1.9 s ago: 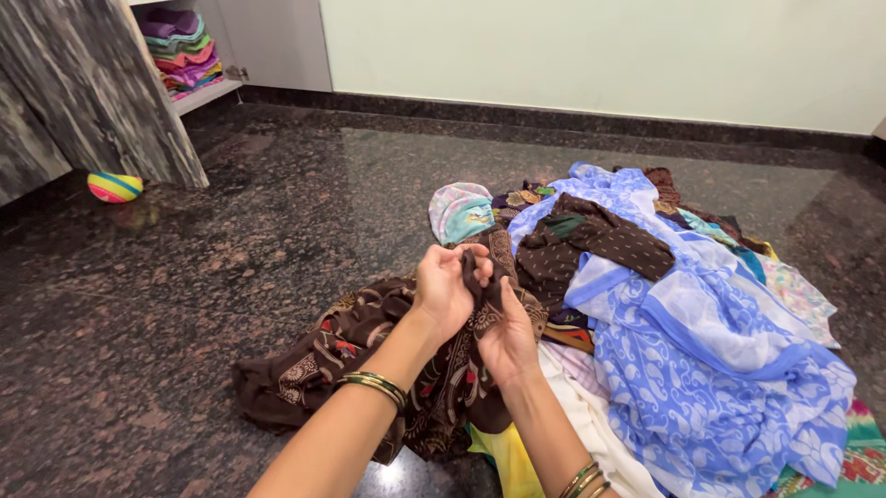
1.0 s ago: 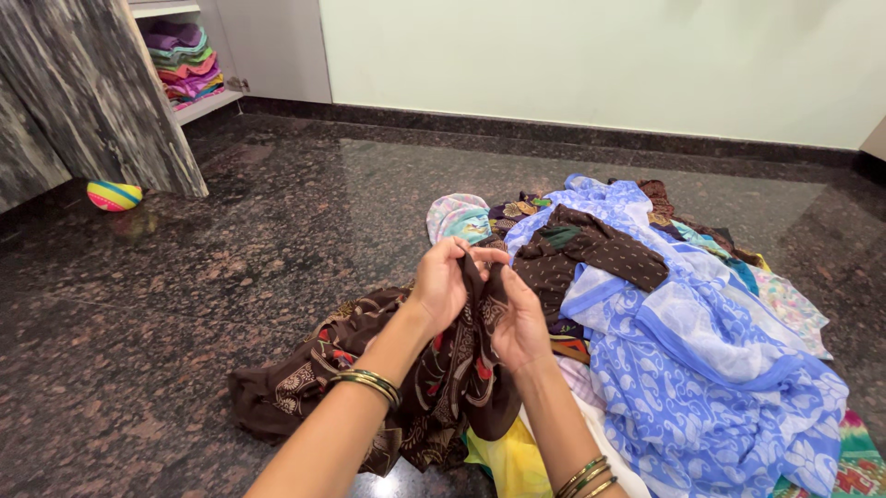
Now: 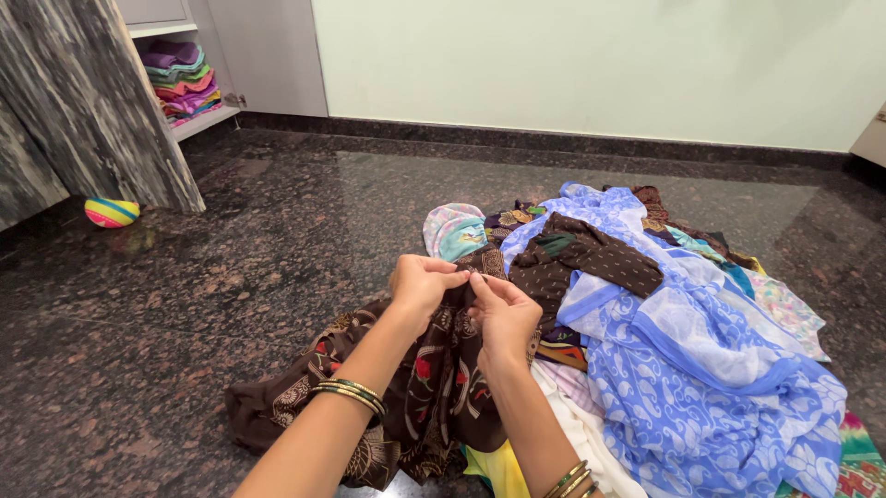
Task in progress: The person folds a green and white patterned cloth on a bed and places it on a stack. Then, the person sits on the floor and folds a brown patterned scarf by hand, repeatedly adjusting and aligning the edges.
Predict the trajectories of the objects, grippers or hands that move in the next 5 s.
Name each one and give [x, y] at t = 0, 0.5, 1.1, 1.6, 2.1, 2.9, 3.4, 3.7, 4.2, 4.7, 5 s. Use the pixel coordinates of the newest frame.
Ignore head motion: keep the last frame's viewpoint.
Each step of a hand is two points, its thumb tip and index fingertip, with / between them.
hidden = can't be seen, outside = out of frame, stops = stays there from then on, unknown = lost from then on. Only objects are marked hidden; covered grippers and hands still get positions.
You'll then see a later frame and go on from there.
brown patterned scarf: [426, 373] [426, 375] [409, 356] [365, 375] [362, 403] [408, 232] [476, 241] [473, 211] [418, 232] [418, 240] [423, 249]
left hand: [464, 274]/[451, 269] [463, 266]/[464, 264] [381, 231]/[382, 230] [240, 305]/[247, 297] [130, 399]/[151, 389] [44, 56]/[30, 40] outside outside outside outside outside
right hand: [476, 275]/[476, 279] [471, 269]/[471, 262] [472, 302]/[470, 272] [275, 460]/[288, 455] [395, 386]/[362, 357] [547, 252]/[584, 213] [497, 73]/[508, 26] [530, 143]/[545, 136] [515, 250]/[520, 246] [501, 215]/[504, 199] [475, 226]/[477, 213]

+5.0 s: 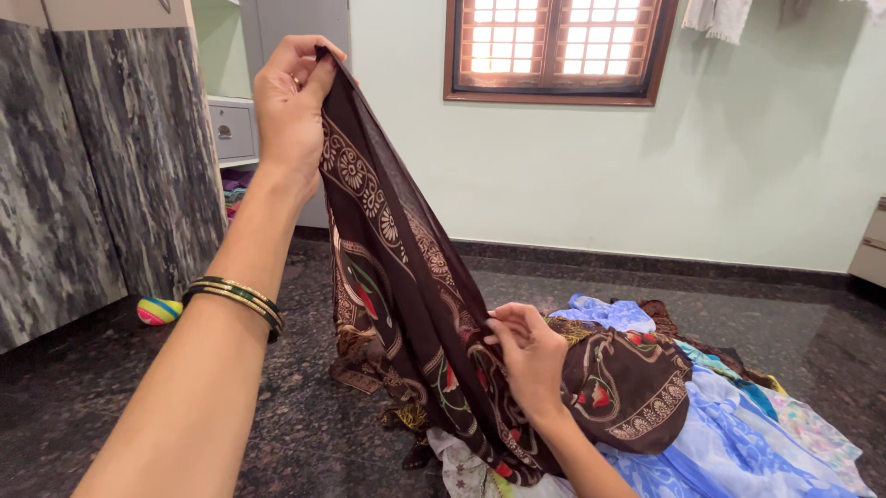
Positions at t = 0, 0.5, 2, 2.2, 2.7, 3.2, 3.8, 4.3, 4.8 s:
brown patterned scarf: [450, 339] [437, 339] [440, 328] [440, 335] [447, 339] [447, 342] [481, 397] [445, 375] [425, 314]
left hand: [336, 52]/[336, 52] [331, 57]/[334, 60] [307, 57]/[307, 55] [296, 94]/[299, 90] [288, 140]/[289, 138] [278, 149]/[287, 150] [494, 303]/[465, 307] [257, 126]/[269, 128] [274, 80]/[284, 86]
right hand: [493, 321]/[495, 310] [474, 317]/[480, 306] [505, 298]/[505, 293] [514, 296]/[516, 292] [511, 300]/[515, 299] [513, 304]/[500, 304] [491, 284]/[481, 285] [421, 484]/[396, 440] [524, 320]/[536, 267]

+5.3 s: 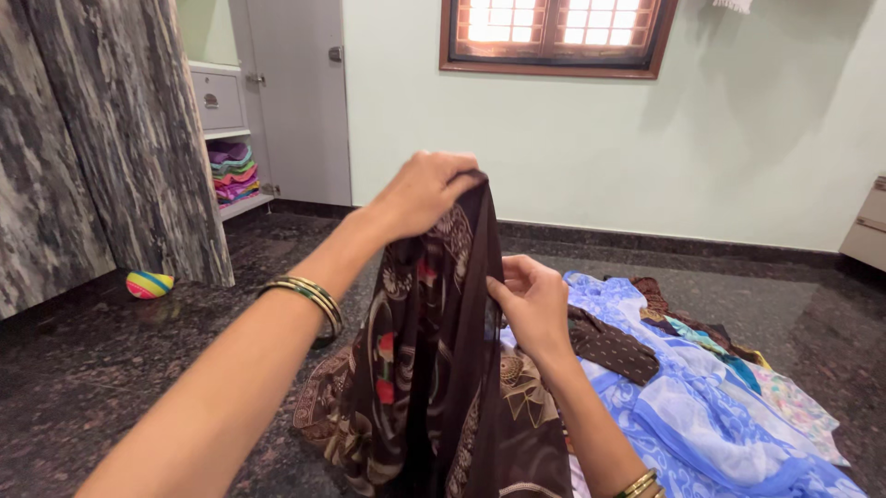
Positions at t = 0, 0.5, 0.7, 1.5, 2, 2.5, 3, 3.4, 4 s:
brown patterned scarf: [429, 360] [423, 331] [420, 331] [410, 327] [407, 330] [414, 332] [427, 337] [422, 330] [413, 331]
left hand: [479, 176]/[477, 179] [415, 102]/[405, 108] [395, 102]/[388, 107] [387, 98]/[381, 110] [383, 96]/[378, 106] [407, 96]/[401, 102] [467, 98]/[461, 110] [421, 89]/[416, 96] [385, 97]/[383, 101]
right hand: [490, 281]/[492, 268] [517, 294]/[522, 268] [513, 289]/[521, 278] [485, 314]/[489, 298] [473, 320]/[472, 310] [510, 305]/[505, 297] [461, 315]/[478, 310] [488, 304]/[493, 297] [496, 305]/[501, 305]

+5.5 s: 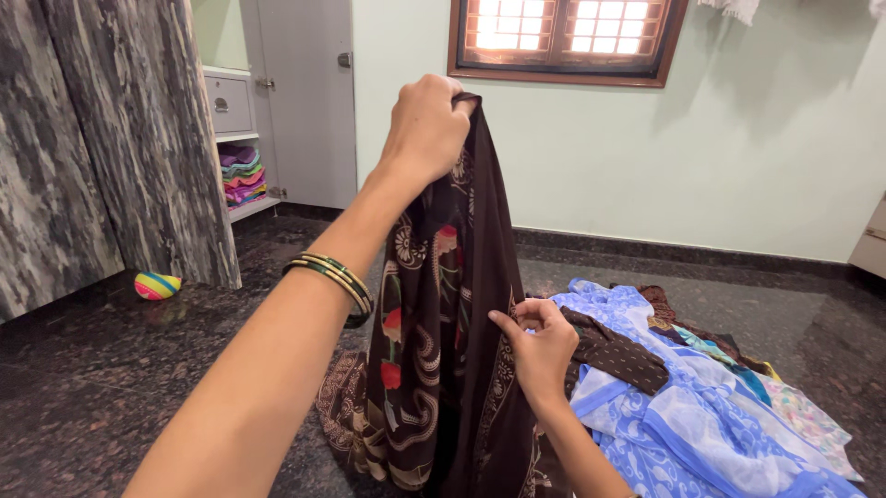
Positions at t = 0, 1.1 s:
left hand: [470, 97]/[463, 117] [507, 104]/[500, 120]
right hand: [496, 313]/[516, 314] [480, 314]/[496, 316]

